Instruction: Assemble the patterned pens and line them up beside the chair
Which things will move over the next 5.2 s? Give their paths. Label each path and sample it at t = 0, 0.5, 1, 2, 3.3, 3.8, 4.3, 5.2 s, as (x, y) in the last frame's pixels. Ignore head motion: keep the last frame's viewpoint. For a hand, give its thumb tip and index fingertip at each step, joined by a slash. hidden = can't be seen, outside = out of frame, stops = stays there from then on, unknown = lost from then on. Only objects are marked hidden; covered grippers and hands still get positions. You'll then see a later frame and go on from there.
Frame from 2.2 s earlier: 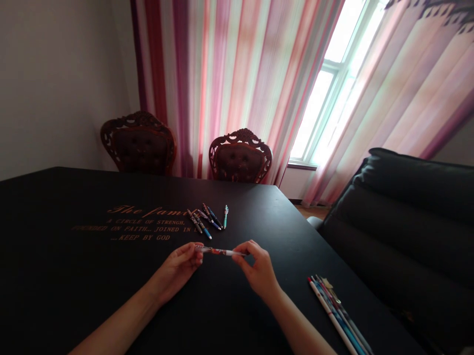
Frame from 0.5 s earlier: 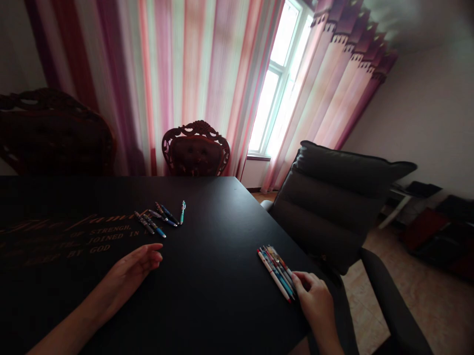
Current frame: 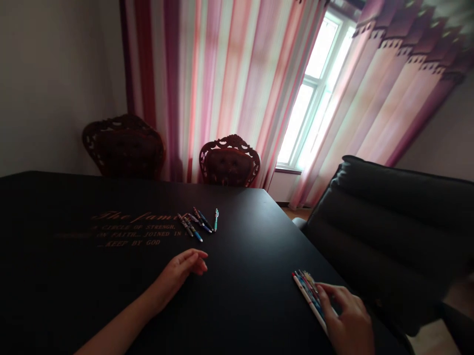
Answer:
patterned barrel of blue pen: (191, 228) (191, 228) (198, 239) (205, 260) (207, 257) (205, 257) (201, 254) (200, 251)
blue pen grip: (199, 237) (196, 240) (218, 243) (229, 257) (229, 256) (229, 259) (239, 251) (233, 257)
white inner pen tube: hidden hidden hidden hidden hidden (222, 259) (233, 252) (226, 258)
left hand: (200, 255)/(208, 258) (211, 289)/(215, 283) (195, 251)/(197, 245) (204, 258)/(200, 262) (203, 256)/(200, 260) (203, 257)/(199, 259) (198, 254)/(195, 257) (198, 256)/(194, 258)
right hand: (318, 291)/(316, 289) (200, 245)/(199, 241) (225, 236)/(223, 252) (239, 247)/(235, 270) (234, 258)/(235, 258) (234, 254)/(236, 261) (244, 247)/(244, 250) (238, 254)/(235, 253)

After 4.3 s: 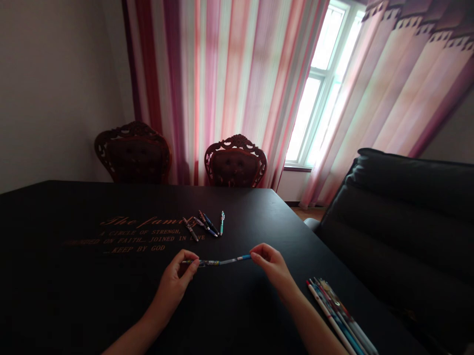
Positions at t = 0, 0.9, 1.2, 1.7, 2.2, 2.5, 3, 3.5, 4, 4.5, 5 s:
patterned barrel of blue pen: (201, 263) (199, 261) (207, 272) (216, 266) stops
blue pen grip: (246, 257) (239, 263) (232, 270) (249, 259) (225, 289) (223, 287) (222, 291) (221, 296) (221, 299) (221, 300) (228, 289)
pen ink refill: (227, 261) (224, 269) (218, 275) (222, 276) hidden hidden hidden hidden hidden hidden hidden
white inner pen tube: (239, 258) (232, 265) (224, 273) (243, 265) (222, 302) (218, 302) (218, 306) (218, 310) (218, 314) (225, 290) (230, 271)
left hand: (202, 261)/(199, 264) (201, 263)/(198, 264) (206, 276)/(205, 272) (206, 283)/(206, 281) (222, 311)/(228, 279) (220, 310)/(227, 280) (222, 312)/(223, 286) (223, 314)/(222, 292) (220, 315)/(222, 294) (219, 309)/(220, 295) (222, 313)/(223, 312)
right hand: (251, 253)/(251, 255) (244, 261)/(242, 259) (239, 270)/(236, 268) (252, 249)/(251, 256) (227, 275)/(226, 281) (225, 288)/(225, 284) (223, 290)/(221, 289) (221, 296)/(219, 291) (223, 285)/(219, 293) (221, 279)/(220, 291) (232, 264)/(231, 275)

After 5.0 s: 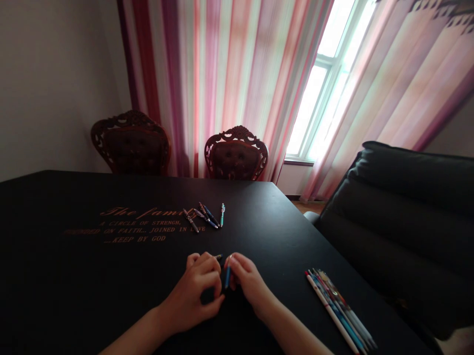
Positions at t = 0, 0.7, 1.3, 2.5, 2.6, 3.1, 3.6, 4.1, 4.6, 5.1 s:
blue pen grip: (227, 278) (227, 280) (226, 282) (226, 281) (226, 281) (225, 279) (222, 285) (207, 276) (210, 268) (213, 267)
white inner pen tube: (230, 261) (229, 261) hidden (228, 267) (228, 267) (229, 266) (245, 248) (232, 268) (238, 263) (228, 263)
left hand: (222, 301)/(223, 301) (228, 296)/(227, 275) (224, 293)/(227, 277) (222, 291)/(228, 279) (222, 291)/(228, 279) (219, 290)/(229, 278) (218, 290)/(231, 288) (210, 275)/(215, 259) (209, 272)/(211, 270) (215, 272)/(213, 270)
right hand: (232, 254)/(231, 265) (228, 262)/(226, 270) (225, 261)/(226, 270) (226, 257)/(230, 267) (227, 257)/(229, 267) (230, 253)/(229, 263) (250, 239)/(246, 244) (238, 263)/(239, 258) (248, 270)/(246, 267) (239, 265)/(235, 264)

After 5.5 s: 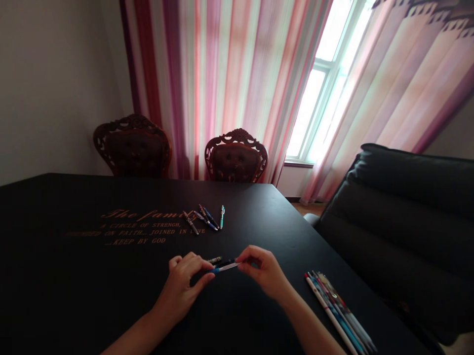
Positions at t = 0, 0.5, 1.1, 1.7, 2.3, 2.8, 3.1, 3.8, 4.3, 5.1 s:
blue pen grip: (213, 271) (216, 264) (215, 267) (217, 270) (219, 272) (220, 274) (220, 275) (221, 278) (223, 269) (248, 249)
pen ink refill: (226, 261) (226, 261) (226, 261) (226, 261) (226, 261) (226, 261) (226, 261) (226, 261) (222, 260) (217, 259)
white inner pen tube: (228, 267) (233, 258) (229, 264) (229, 268) (228, 270) (228, 272) (228, 273) (220, 273) (214, 272) (242, 251)
left hand: (214, 274)/(214, 272) (213, 269)/(212, 265) (211, 270)/(209, 274) (212, 273)/(210, 277) (214, 276)/(211, 279) (216, 278)/(213, 280) (216, 279)/(212, 282) (216, 280)/(213, 284) (215, 278)/(213, 268) (202, 264)/(203, 266)
right hand: (238, 267)/(238, 265) (242, 259)/(241, 255) (236, 266)/(240, 263) (234, 270)/(238, 267) (231, 273)/(235, 270) (230, 275)/(235, 272) (229, 277)/(234, 274) (225, 281)/(230, 278) (229, 269)/(229, 266) (254, 246)/(252, 247)

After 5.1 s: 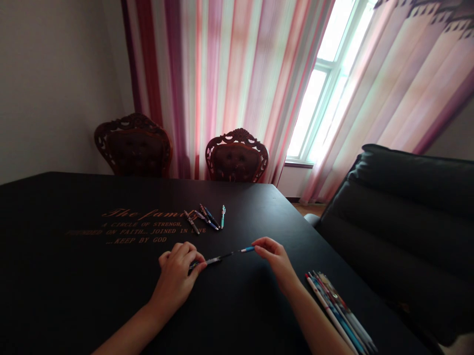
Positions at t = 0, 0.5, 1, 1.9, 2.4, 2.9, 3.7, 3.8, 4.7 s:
blue pen grip: (250, 248) (249, 250) (236, 258) (250, 249) (248, 251) (238, 258) stops
pen ink refill: (218, 258) (220, 260) (218, 264) (232, 252) (230, 253) hidden hidden hidden hidden
white inner pen tube: (243, 250) (242, 252) (228, 261) (244, 250) (241, 252) hidden hidden hidden hidden
right hand: (255, 246)/(253, 246) (254, 247)/(252, 246) (242, 259)/(240, 254) (256, 248)/(254, 247) (252, 250)/(251, 248) (243, 256)/(242, 260) (245, 250)/(247, 272) stops

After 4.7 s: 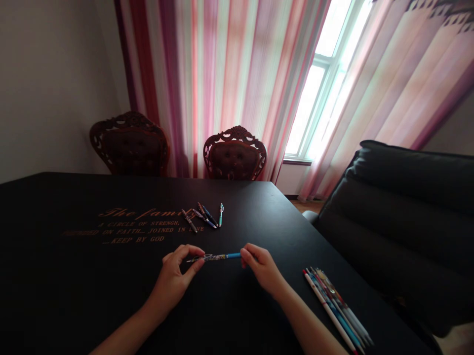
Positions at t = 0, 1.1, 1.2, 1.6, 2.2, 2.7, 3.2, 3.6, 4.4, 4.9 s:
patterned barrel of blue pen: (209, 257) (208, 257) (208, 256) (210, 249) (214, 249) (342, 276) (336, 284) (329, 278) stops
blue pen grip: (234, 255) (233, 254) (231, 254) (234, 252) (236, 253) (367, 302) (361, 314) (360, 319) hidden hidden
patterned pen with mint grip: (221, 215) (221, 215) (221, 215) (221, 215) (221, 215) (221, 215) (221, 215) (221, 215) (220, 224) (213, 257)
left hand: (204, 260)/(204, 257) (202, 259)/(202, 255) (202, 258)/(202, 254) (194, 243)/(203, 245) (192, 242)/(204, 245) (199, 250)/(209, 252) (201, 252)/(211, 255) (202, 254)/(213, 261) (194, 249)/(196, 238) (204, 254)/(206, 258)
right hand: (241, 250)/(244, 266) (239, 251)/(236, 262) (235, 257)/(234, 252) (239, 257)/(239, 252) (242, 256)/(239, 253) (371, 306)/(370, 310) (369, 318)/(365, 316) (255, 251)/(252, 248) (229, 224)/(227, 230) (227, 255)/(233, 263)

